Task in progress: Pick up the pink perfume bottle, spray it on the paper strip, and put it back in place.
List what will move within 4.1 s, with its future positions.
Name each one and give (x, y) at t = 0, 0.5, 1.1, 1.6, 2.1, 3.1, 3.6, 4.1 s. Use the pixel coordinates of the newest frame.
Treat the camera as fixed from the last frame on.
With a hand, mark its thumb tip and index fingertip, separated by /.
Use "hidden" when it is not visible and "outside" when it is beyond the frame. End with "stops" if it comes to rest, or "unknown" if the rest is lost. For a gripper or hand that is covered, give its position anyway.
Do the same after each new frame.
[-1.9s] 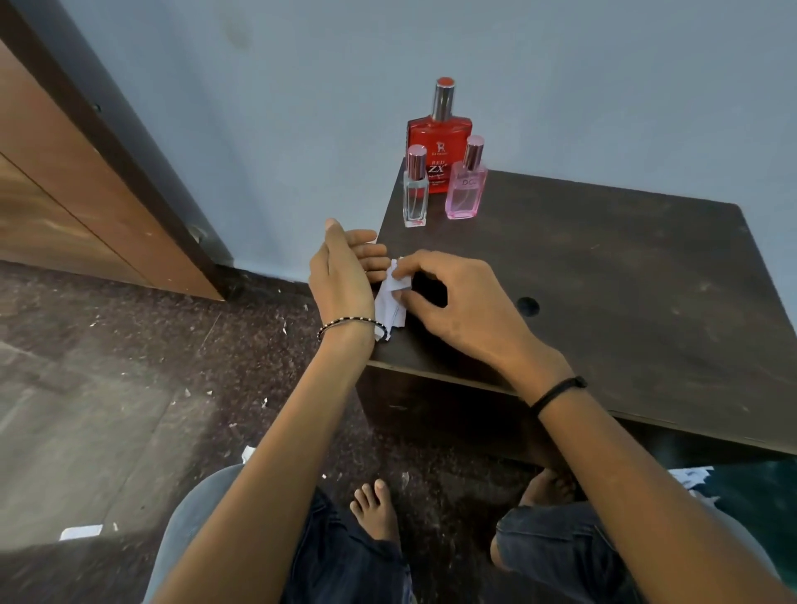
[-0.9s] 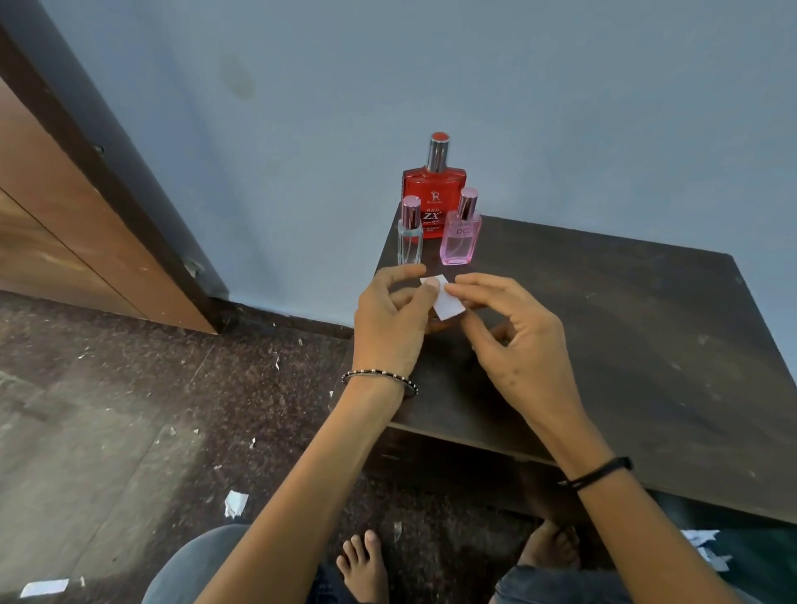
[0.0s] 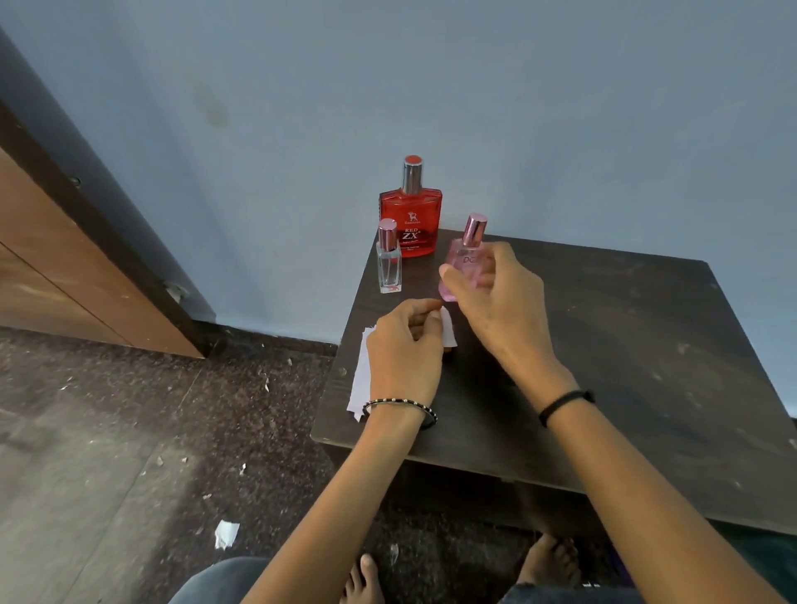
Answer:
pink perfume bottle: (463, 264) (544, 323) (561, 327) (581, 331) (573, 327) (579, 325) (590, 324) (567, 322)
pink bottle's metallic pink cap: (474, 229) (536, 276) (515, 274) (516, 276) (531, 285) (520, 284) (511, 276) (523, 280)
white paper strip: (447, 328) (512, 301) (511, 288) (513, 289) (530, 300) (531, 293) (524, 285) (532, 276)
left hand: (431, 308)/(438, 298) (500, 269)/(533, 277) (515, 246)/(514, 259) (512, 253)/(511, 267) (527, 265)/(530, 278) (517, 266)/(524, 280) (504, 260)/(512, 272) (512, 264)/(519, 279)
right hand: (444, 265)/(467, 250) (514, 318)/(529, 303) (528, 327)/(538, 312) (572, 299)/(537, 278) (532, 321)/(549, 277) (535, 325)/(579, 277) (588, 302)/(563, 305) (559, 304)/(543, 297)

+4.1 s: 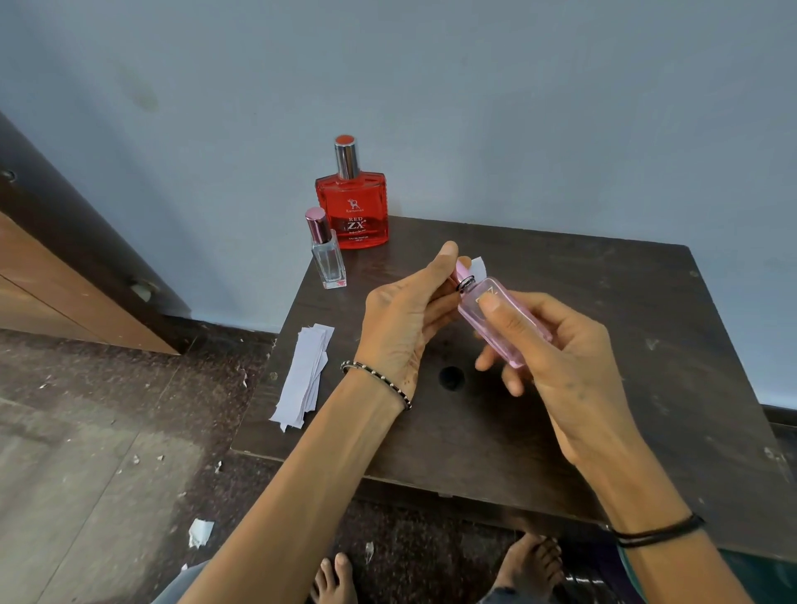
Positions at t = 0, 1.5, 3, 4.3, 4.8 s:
pink perfume bottle: (502, 321) (525, 307) (493, 221) (481, 224) (475, 228)
pink bottle's metallic pink cap: (462, 274) (505, 250) (506, 179) (502, 190) (493, 194)
white paper strip: (478, 268) (484, 260) (465, 268) stops
left hand: (454, 256)/(467, 272) (471, 261)/(473, 261) (453, 260)/(452, 255) (458, 274)/(405, 195) (458, 272)/(416, 200)
right hand: (492, 302)/(484, 293) (531, 293)/(532, 279) (484, 221)/(508, 201) (481, 225)/(501, 199) (475, 229)/(492, 204)

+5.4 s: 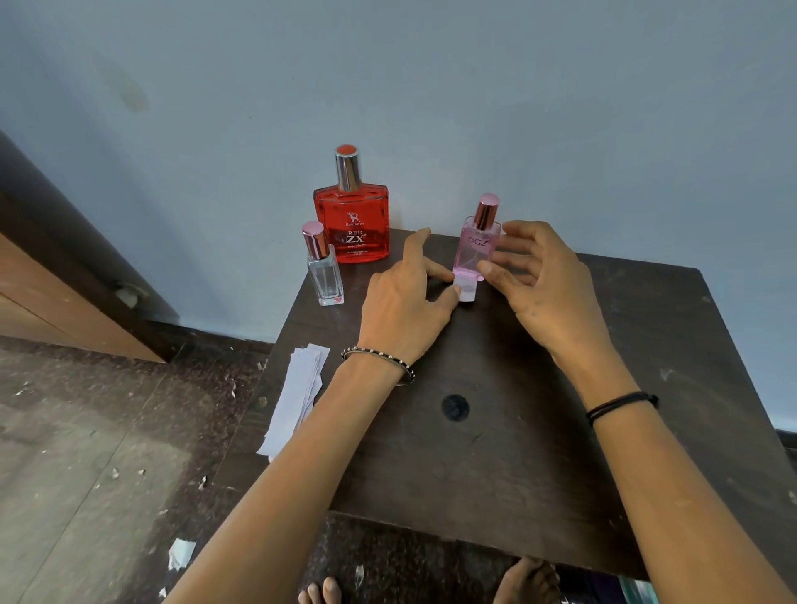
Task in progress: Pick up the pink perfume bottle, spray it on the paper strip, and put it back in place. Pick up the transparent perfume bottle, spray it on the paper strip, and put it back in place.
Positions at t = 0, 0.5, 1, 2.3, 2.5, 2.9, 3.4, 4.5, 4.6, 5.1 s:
white paper strip: hidden hidden (285, 411) (275, 404) (285, 375) (294, 349) (309, 344) (321, 336) (317, 332) (310, 341)
left hand: (455, 284)/(427, 224) (431, 302)/(419, 254) (295, 316)/(306, 292) (268, 323)/(288, 316) (270, 318)/(288, 314) (271, 316)/(287, 318) (274, 339)/(280, 347) (311, 303)/(291, 291) (305, 301)/(279, 290) (292, 296)/(299, 304)
right hand: (477, 266)/(504, 225) (459, 334)/(480, 291) (309, 412)/(315, 364) (279, 385)/(278, 366) (299, 362)/(290, 351) (305, 341)/(306, 336) (320, 331)/(324, 328) (349, 343)/(332, 322) (356, 327)/(346, 308) (287, 280)/(340, 251)

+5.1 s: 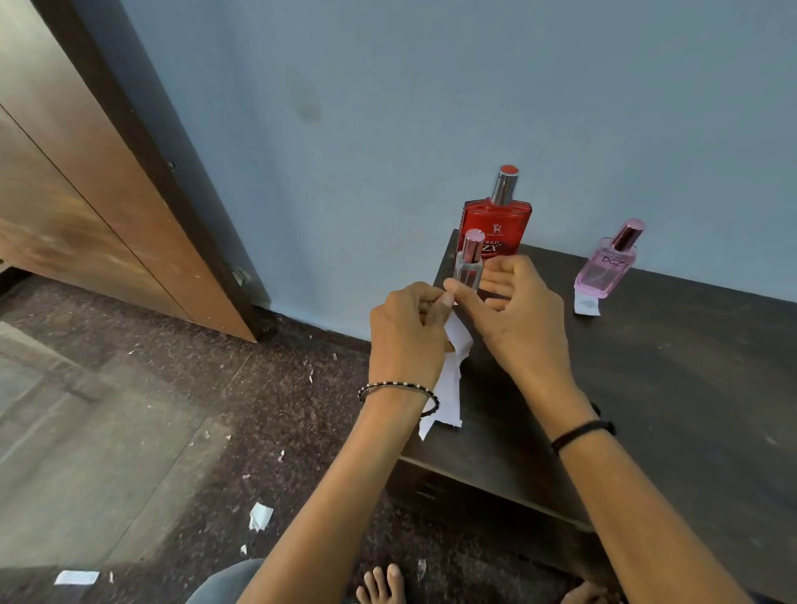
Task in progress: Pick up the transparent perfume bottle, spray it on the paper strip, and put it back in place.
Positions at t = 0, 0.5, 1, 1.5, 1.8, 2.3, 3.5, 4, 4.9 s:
transparent perfume bottle: (467, 274) (507, 299) (599, 352) (663, 374) (712, 378) (703, 372) (649, 379) (640, 379) (651, 378)
transparent bottle's metallic pink cap: (473, 245) (531, 264) (615, 293) (612, 283) (629, 296) (621, 300) (623, 315) (619, 318) (608, 311)
white paper strip: (457, 334) (469, 334) (578, 327) (616, 322) (635, 326) (634, 327) (627, 341) stops
left hand: (446, 292)/(447, 300) (453, 297)/(465, 291) (589, 275)/(604, 305) (603, 255)/(623, 276) (623, 269)/(639, 288) (620, 274)/(624, 289) (634, 292)/(626, 313) (628, 294)/(627, 317) (613, 290)/(615, 309)
right hand: (448, 278)/(484, 257) (497, 290)/(514, 275) (595, 333)/(587, 328) (662, 350)/(635, 351) (725, 344)/(680, 316) (733, 327)/(676, 304) (623, 365)/(638, 321) (618, 368)/(627, 326) (622, 379)/(653, 350)

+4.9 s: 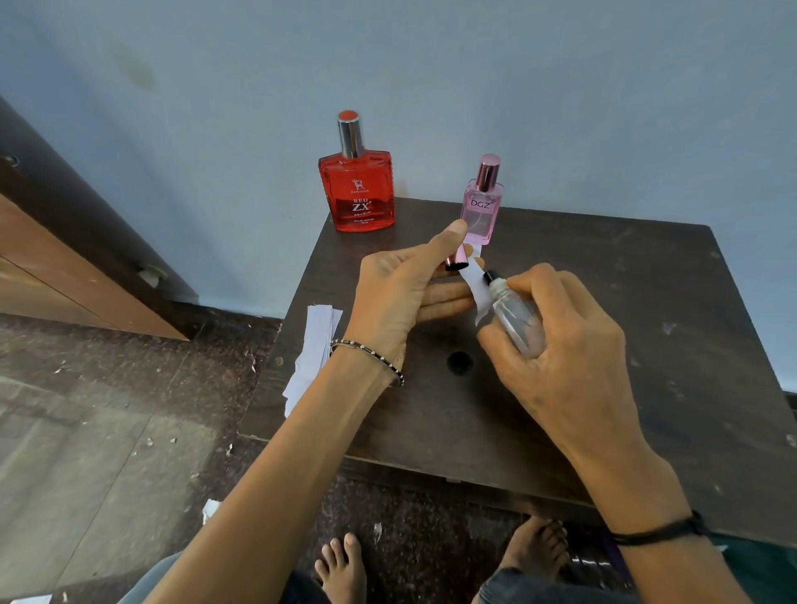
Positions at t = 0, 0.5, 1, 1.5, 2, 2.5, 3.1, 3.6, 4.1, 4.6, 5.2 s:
transparent perfume bottle: (518, 320) (543, 293) (493, 297) (507, 294) (577, 273) (626, 266) (641, 262) (640, 260) (620, 252) (565, 201) (544, 213)
transparent bottle's metallic pink cap: (456, 258) (452, 244) (465, 238) (492, 240) (579, 203) (643, 195) (662, 192) (656, 191) (636, 187) (593, 159) (561, 172)
white paper strip: (478, 288) (477, 272) (494, 269) (511, 267) (528, 264) (541, 290) (550, 279) (546, 271) (540, 261) stops
left hand: (462, 235)/(473, 254) (447, 220)/(467, 235) (449, 220)/(475, 236) (474, 224)/(495, 243) (505, 226)/(528, 234) (545, 266)/(531, 249) (523, 262)/(524, 266) (559, 293)/(551, 273) (545, 283)/(540, 261) (542, 281)/(540, 258) (541, 278)/(540, 268)
right hand: (479, 326)/(508, 292) (508, 294)/(531, 270) (492, 289)/(511, 271) (500, 299)/(517, 276) (572, 286)/(581, 259) (614, 275)/(628, 253) (635, 271)/(645, 249) (623, 270)/(645, 248) (598, 267)/(632, 239) (542, 213)/(573, 187) (525, 235)/(567, 198)

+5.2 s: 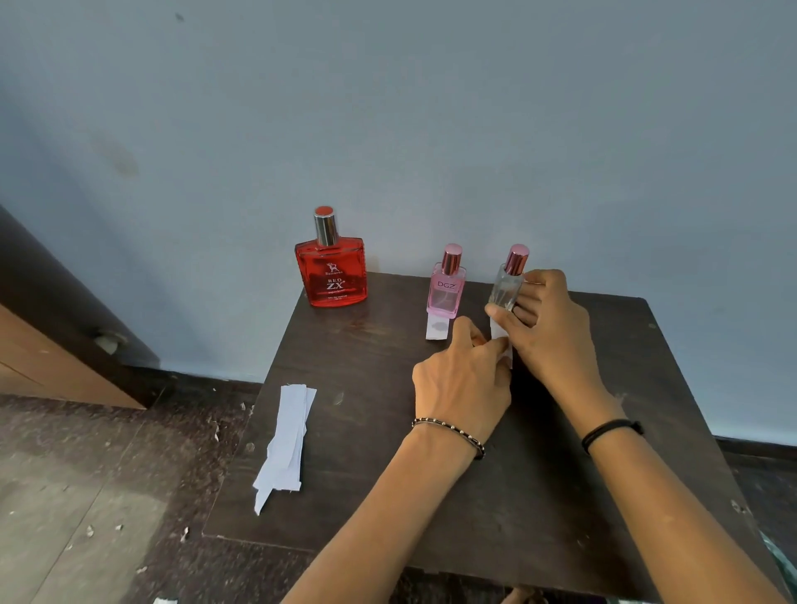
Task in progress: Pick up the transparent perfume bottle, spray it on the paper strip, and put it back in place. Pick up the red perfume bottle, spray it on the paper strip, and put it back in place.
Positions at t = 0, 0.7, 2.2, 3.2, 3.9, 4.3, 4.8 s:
red perfume bottle: (331, 270) (331, 270) (331, 270) (331, 270) (332, 268) (345, 283) (395, 407)
white paper strip: hidden (288, 438) (312, 394) (304, 351) (314, 355) (305, 366) (364, 344)
left hand: (505, 353)/(504, 341) (425, 349)/(439, 333) (274, 367)/(287, 371) (298, 341)/(306, 343) (273, 334)/(295, 321) (270, 343)/(295, 325) (350, 303)/(377, 336)
right hand: (488, 310)/(522, 277) (463, 386)/(497, 339) (308, 399)/(307, 398) (311, 389)/(305, 359) (272, 289)/(366, 243) (294, 302)/(357, 258) (331, 446)/(410, 352)

